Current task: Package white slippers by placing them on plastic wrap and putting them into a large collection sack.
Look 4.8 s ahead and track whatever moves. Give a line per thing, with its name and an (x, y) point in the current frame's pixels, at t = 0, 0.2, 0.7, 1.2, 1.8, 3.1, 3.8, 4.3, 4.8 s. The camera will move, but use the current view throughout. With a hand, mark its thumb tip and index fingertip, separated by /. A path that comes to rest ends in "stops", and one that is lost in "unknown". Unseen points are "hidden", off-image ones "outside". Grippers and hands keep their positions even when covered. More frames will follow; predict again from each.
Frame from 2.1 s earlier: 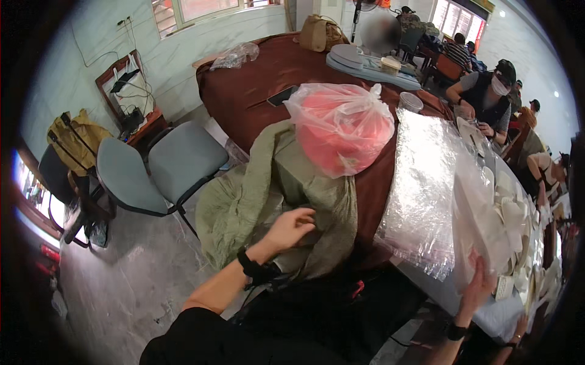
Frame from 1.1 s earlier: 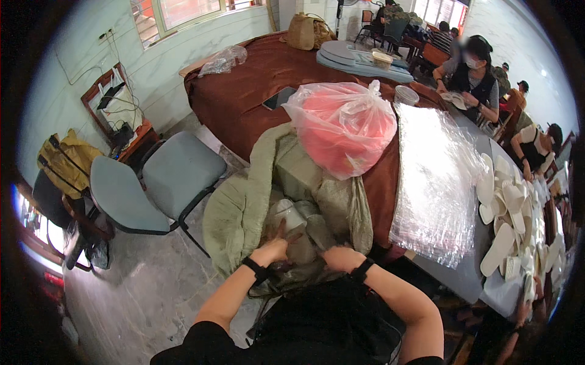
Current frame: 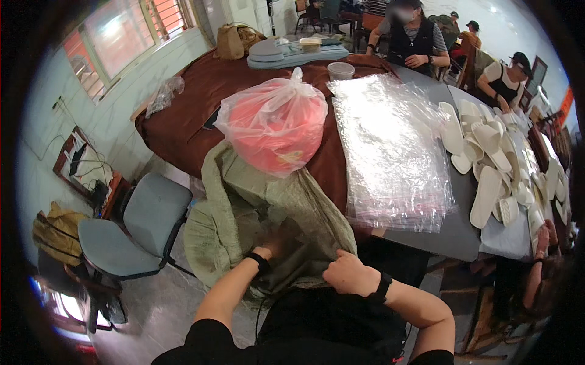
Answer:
pair of white slippers: hidden hidden hidden hidden hidden (473, 144) (492, 132) (467, 199) (443, 259)
clear plastic bag: hidden hidden (388, 154) (391, 149) (401, 153) (398, 150) (403, 152) (388, 149) (397, 154)
left hand: (287, 252)/(289, 232) (299, 263)/(303, 245) (281, 253)/(290, 236) (348, 226)/(364, 214) (367, 220)/(380, 204) (369, 228)/(378, 213) (375, 226)/(385, 211) (369, 221)/(384, 212) (372, 211)/(393, 207)
right hand: (340, 284)/(339, 281) (325, 284)/(329, 285) (364, 263)/(352, 260) (387, 213)/(391, 191) (454, 154)/(462, 132) (481, 147)/(475, 145) (493, 137)/(492, 131) (475, 215)/(472, 204) (450, 273)/(445, 262)

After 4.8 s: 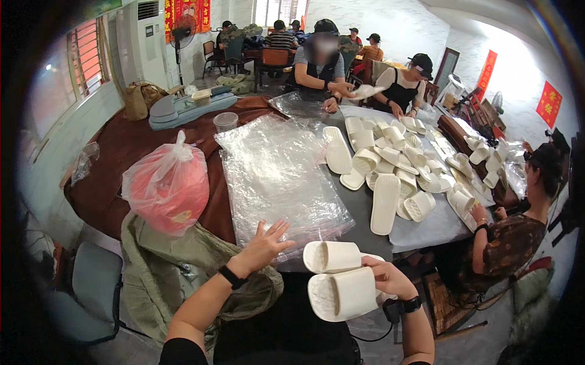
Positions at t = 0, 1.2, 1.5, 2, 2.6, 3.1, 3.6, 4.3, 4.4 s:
pair of white slippers: (346, 278) (314, 220) (315, 215) (308, 221) (314, 220) (314, 223) (315, 223) (316, 222) (312, 220)
clear plastic bag: (285, 192) (297, 231) (306, 236) (313, 236) (320, 239) (318, 228) (315, 227) (313, 226) (307, 225)
left hand: (275, 247)/(294, 239) (301, 276)/(331, 255) (301, 281)/(332, 263) (300, 274)/(310, 254) (264, 283)/(288, 275) (275, 278)/(278, 269) (278, 267)/(285, 257) (252, 287)/(251, 266) (220, 292)/(216, 275)
right hand: (364, 287)/(353, 279) (319, 233)/(320, 234) (310, 214)/(312, 209) (307, 263)/(309, 242) (374, 263)/(357, 246) (349, 251)/(349, 253) (349, 254)/(342, 240) (336, 261)/(323, 240) (343, 254)/(327, 235)

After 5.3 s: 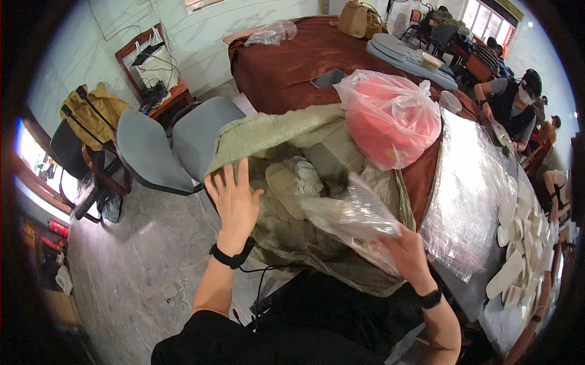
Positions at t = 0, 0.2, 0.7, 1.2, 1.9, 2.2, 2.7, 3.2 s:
green woven sack: (306, 196) (313, 192) (318, 188) (337, 209) (336, 210) (335, 206) (333, 207) (418, 256)
pair of white slippers: (355, 222) (305, 184) (290, 180) (322, 202) (322, 202) hidden hidden hidden
clear plastic bag: (352, 219) (293, 190) (293, 184) (322, 204) (322, 204) hidden hidden hidden
left hand: (256, 192)/(241, 159) (253, 194)/(243, 161) (244, 190)/(239, 158) (290, 259)/(310, 234) (253, 216)/(270, 208) (275, 228)/(282, 217) (307, 250)/(314, 229) (440, 243)/(470, 228)
right hand: (382, 238)/(378, 226) (322, 208)/(313, 187) (313, 238)/(302, 212) (314, 290)/(302, 276) (324, 246)/(312, 230) (337, 215)/(334, 208) (336, 273)/(326, 265) (348, 279)/(352, 241)

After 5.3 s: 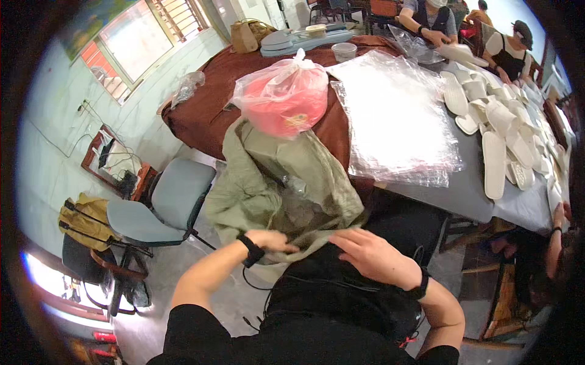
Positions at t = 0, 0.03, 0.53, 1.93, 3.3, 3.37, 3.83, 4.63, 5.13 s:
green woven sack: (279, 196) (276, 196) (270, 199) (274, 197) (274, 166) stops
left hand: (298, 252)/(283, 246) (296, 257)/(279, 255) (292, 233)/(291, 226) (272, 219)/(269, 197) (324, 80)/(331, 56) (353, 83)/(358, 58) (435, 136)/(454, 128) (378, 179)/(383, 153) (378, 195)/(380, 175)
right hand: (339, 264)/(330, 243) (333, 258)/(326, 235) (321, 249)/(312, 237) (338, 237)/(336, 235) (327, 256)/(329, 211) (315, 246)/(322, 199) (366, 205)/(353, 212) (489, 169)/(500, 165) (508, 136)/(505, 133)

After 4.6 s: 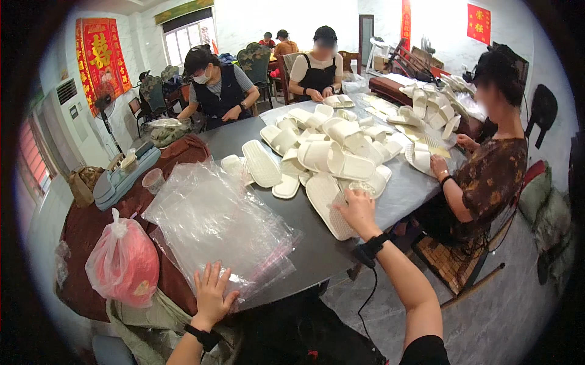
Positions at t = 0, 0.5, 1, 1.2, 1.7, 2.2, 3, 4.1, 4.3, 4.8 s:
pair of white slippers: (340, 153) (337, 155) (347, 137) (340, 142) (311, 225) (311, 219) (297, 290) (271, 263) (266, 246) (246, 246)
clear plastic bag: (224, 228) (224, 228) (224, 228) (224, 228) (214, 235) (218, 237) (237, 244) (243, 251) (248, 251) (255, 258)
left hand: (238, 294)/(227, 271) (246, 310)/(235, 294) (245, 303)/(240, 290) (238, 300)/(240, 287) (237, 306)/(243, 290) (233, 300)/(228, 277) (253, 294)/(261, 269) (274, 309)/(296, 288) (278, 312)/(300, 291) (241, 313)/(251, 285)
right hand: (336, 208)/(346, 193) (342, 157)/(338, 155) (356, 134)/(351, 128) (354, 143)/(346, 134) (311, 245)/(310, 234) (328, 233)/(321, 222) (313, 311)/(307, 304) (276, 280)/(270, 267) (264, 250)/(263, 246) (285, 298)/(271, 278)

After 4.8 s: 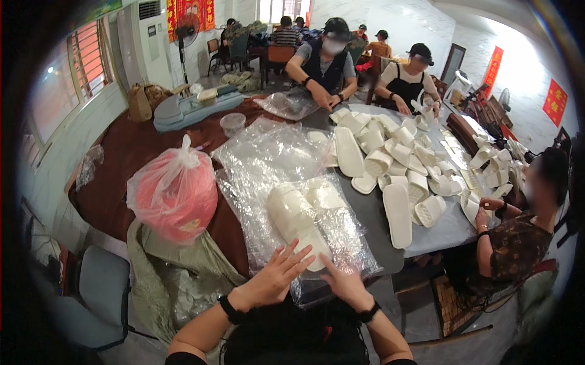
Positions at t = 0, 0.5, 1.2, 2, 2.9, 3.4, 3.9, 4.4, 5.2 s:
green woven sack: (183, 278) (183, 278) (183, 278) (183, 278) (175, 287) (182, 290) (218, 295) stops
pair of white slippers: (313, 219) (313, 220) (318, 227) (340, 208) (198, 287) (209, 293) hidden hidden hidden
clear plastic bag: (315, 233) (315, 235) (316, 231) (345, 211) (196, 291) (208, 296) hidden hidden hidden
clear plastic bag: hidden hidden hidden (290, 197) (290, 197) (290, 197) (290, 197) (292, 207) (302, 204)
left hand: (287, 279)/(315, 257) (291, 285)/(306, 279) (281, 273)/(276, 276) (282, 297)/(285, 276) (243, 342)/(240, 328) (209, 317)/(206, 296) (206, 295)/(202, 285) (259, 280)/(271, 263) (290, 265)/(293, 251)
right hand: (323, 277)/(321, 255) (388, 262)/(380, 242) (364, 257)/(365, 256) (365, 238)/(363, 225) (226, 315)/(202, 294) (249, 325)/(243, 324) (295, 263)/(289, 242) (310, 232)/(309, 224) (323, 235)/(323, 224)

